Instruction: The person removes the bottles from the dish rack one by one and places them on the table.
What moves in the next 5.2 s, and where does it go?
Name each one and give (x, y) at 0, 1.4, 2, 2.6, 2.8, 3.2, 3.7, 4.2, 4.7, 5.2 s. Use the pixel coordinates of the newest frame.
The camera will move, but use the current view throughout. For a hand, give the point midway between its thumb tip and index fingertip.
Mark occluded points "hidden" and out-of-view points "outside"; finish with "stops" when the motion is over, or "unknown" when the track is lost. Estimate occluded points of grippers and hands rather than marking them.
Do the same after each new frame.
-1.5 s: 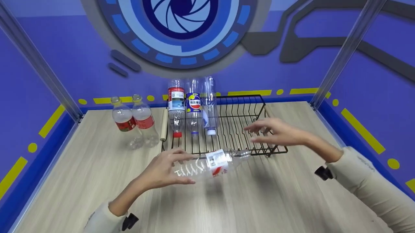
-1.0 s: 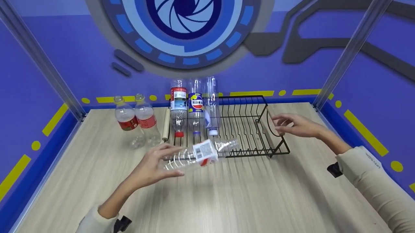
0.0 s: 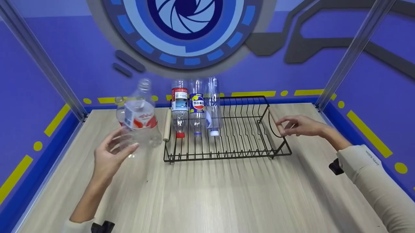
uncapped clear bottle with white and red label: (137, 120) (105, 126) (112, 126) (115, 126) (115, 126) (118, 127) stops
left hand: (134, 139) (113, 139) (119, 138) (122, 138) (123, 138) (126, 140) (123, 143) (147, 145) (172, 144) (171, 142)
right hand: (280, 132) (280, 130) (280, 129) (280, 130) (280, 130) (280, 130) (280, 129) (280, 129) (280, 129) (268, 116)

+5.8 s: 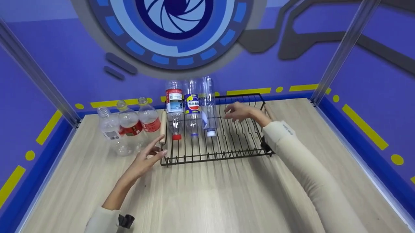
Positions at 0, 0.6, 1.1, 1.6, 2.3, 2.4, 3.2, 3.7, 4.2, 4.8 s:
clear bluish bottle with white cap: (208, 106) (208, 106) (208, 106) (215, 102) (220, 111) (218, 116) (219, 137) (213, 140) (205, 150) (203, 151)
left hand: (168, 145) (168, 146) (167, 145) (168, 145) (168, 145) (168, 145) (167, 145) (167, 139) (189, 158) (189, 158)
right hand: (226, 117) (213, 119) (214, 115) (221, 110) (235, 114) (235, 118) (238, 130) (234, 135) (226, 148) (227, 145)

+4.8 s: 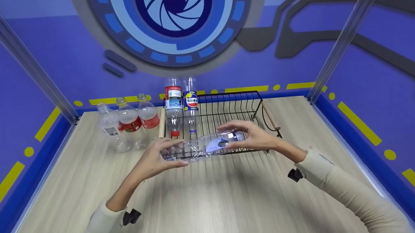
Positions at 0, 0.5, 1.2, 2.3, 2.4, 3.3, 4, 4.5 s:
clear bluish bottle with white cap: (202, 146) (190, 137) (139, 122) (81, 134) (81, 134) (93, 131) stops
left hand: (188, 153) (175, 147) (144, 143) (98, 147) (98, 147) (105, 147) (108, 156) (137, 151)
right hand: (225, 140) (258, 115) (274, 115) stops

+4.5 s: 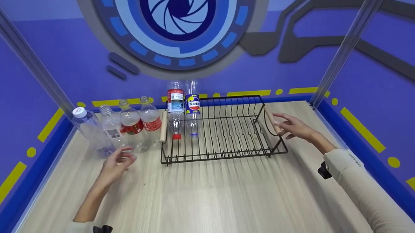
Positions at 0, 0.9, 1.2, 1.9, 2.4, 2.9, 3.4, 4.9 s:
Pepsi bottle with blue label: (193, 106) (193, 106) (193, 106) (193, 106) (193, 106) (193, 106) (197, 102) (202, 117)
left hand: (138, 154) (167, 145) stops
right hand: (276, 120) (275, 121) (272, 120) (224, 109) (204, 117) (195, 118) (198, 117) (216, 129)

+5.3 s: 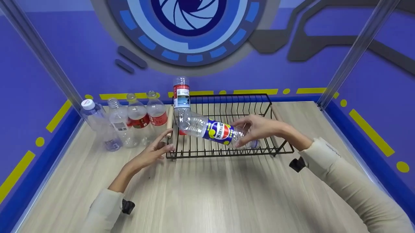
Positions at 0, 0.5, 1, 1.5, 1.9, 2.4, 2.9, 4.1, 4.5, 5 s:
Pepsi bottle with blue label: (218, 131) (227, 143) (223, 159) (215, 167) (214, 171) (210, 174) (194, 173) (80, 131) (74, 136) (82, 133)
left hand: (174, 140) (171, 142) (176, 147) (200, 168) (207, 176) (204, 177) (186, 177) (88, 141) (83, 144) (91, 139)
right hand: (236, 139) (244, 149) (242, 163) (233, 167) (231, 171) (229, 174) (250, 141) (283, 125) stops

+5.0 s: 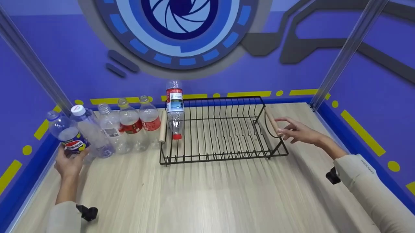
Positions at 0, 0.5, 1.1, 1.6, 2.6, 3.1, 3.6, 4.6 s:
left hand: (81, 146) (81, 150) (111, 151) (159, 152) (167, 147) stops
right hand: (279, 127) (278, 127) (279, 127) (279, 126) (274, 123) (239, 113) (214, 122) (180, 123)

